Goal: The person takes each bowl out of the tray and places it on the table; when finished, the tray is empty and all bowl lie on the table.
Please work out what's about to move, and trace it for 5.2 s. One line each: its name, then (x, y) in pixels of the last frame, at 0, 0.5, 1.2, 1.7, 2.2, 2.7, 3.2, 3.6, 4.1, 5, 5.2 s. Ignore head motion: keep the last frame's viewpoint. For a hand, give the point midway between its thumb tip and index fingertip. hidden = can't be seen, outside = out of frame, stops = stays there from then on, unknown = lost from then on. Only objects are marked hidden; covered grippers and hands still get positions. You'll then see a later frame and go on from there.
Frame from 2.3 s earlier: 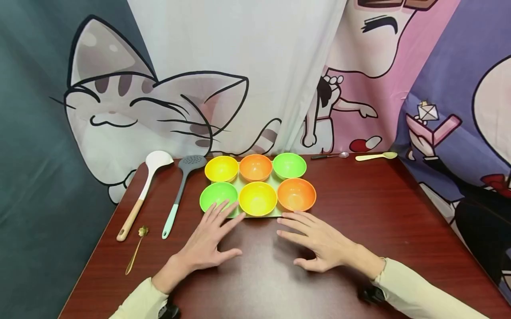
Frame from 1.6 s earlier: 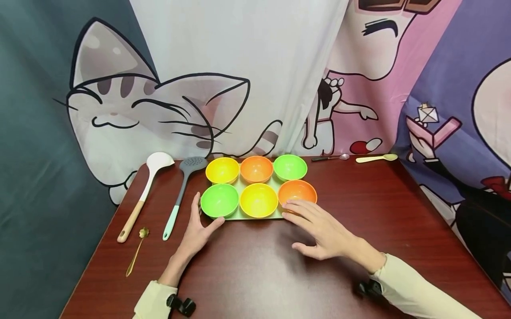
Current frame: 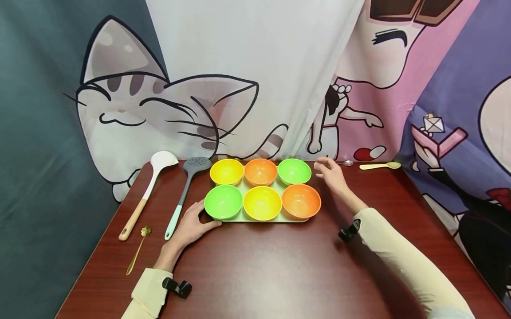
green plastic bowl: (294, 172) (294, 172) (294, 172) (304, 169) (319, 168) (346, 170) (381, 173) (401, 181) (404, 182) stops
right hand: (317, 161) (307, 167) (307, 169) (318, 165) (335, 165) (364, 170) (399, 183) (419, 192) (422, 193) (430, 193) (434, 193)

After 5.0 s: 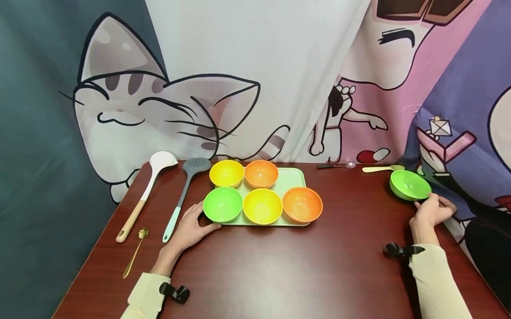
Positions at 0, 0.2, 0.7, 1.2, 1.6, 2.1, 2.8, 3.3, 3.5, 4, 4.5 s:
right hand: (436, 198) (439, 198) (403, 185) (355, 173) (332, 171) (313, 166) (305, 160) (291, 153) (284, 156) (273, 165) (270, 172)

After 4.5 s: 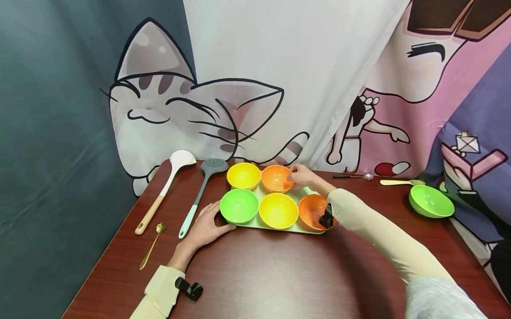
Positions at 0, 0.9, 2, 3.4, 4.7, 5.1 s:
orange plastic bowl: (278, 179) (280, 178) (299, 170) (339, 179) (383, 193) (389, 196)
right hand: (287, 177) (290, 172) (307, 159) (353, 173) (399, 199) (403, 202)

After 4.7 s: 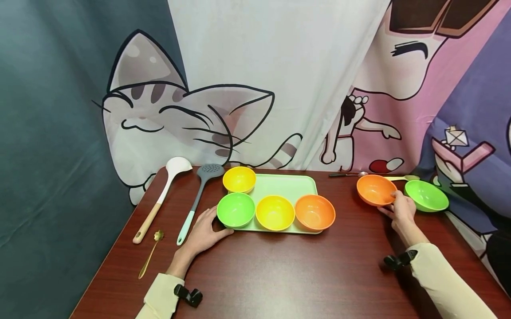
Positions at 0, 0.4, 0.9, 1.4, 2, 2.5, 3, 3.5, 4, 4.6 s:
orange plastic bowl: (377, 191) (382, 193) (388, 193) stops
right hand: (394, 195) (398, 198) (401, 198) (399, 199) (416, 197) (373, 175) (329, 168) (303, 162) (282, 163) (264, 165)

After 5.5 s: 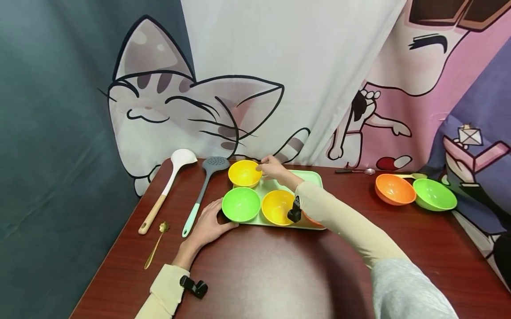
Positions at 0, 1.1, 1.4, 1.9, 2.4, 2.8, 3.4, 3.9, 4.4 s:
yellow plastic bowl: (245, 174) (248, 171) (253, 168) (265, 164) (278, 161) (301, 160) (336, 160) (343, 175) (350, 183)
right hand: (258, 167) (261, 167) (266, 164) (277, 158) (291, 155) (317, 156) (355, 163) (361, 180) (368, 190)

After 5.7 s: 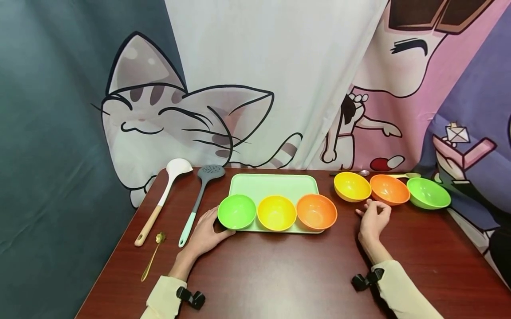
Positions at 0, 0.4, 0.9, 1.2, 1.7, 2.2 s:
orange plastic bowl: (317, 213) (317, 213) (317, 213) (316, 212) (319, 214) (330, 217)
right hand: (373, 201) (366, 205) (341, 205) (333, 206) (335, 206) (346, 208)

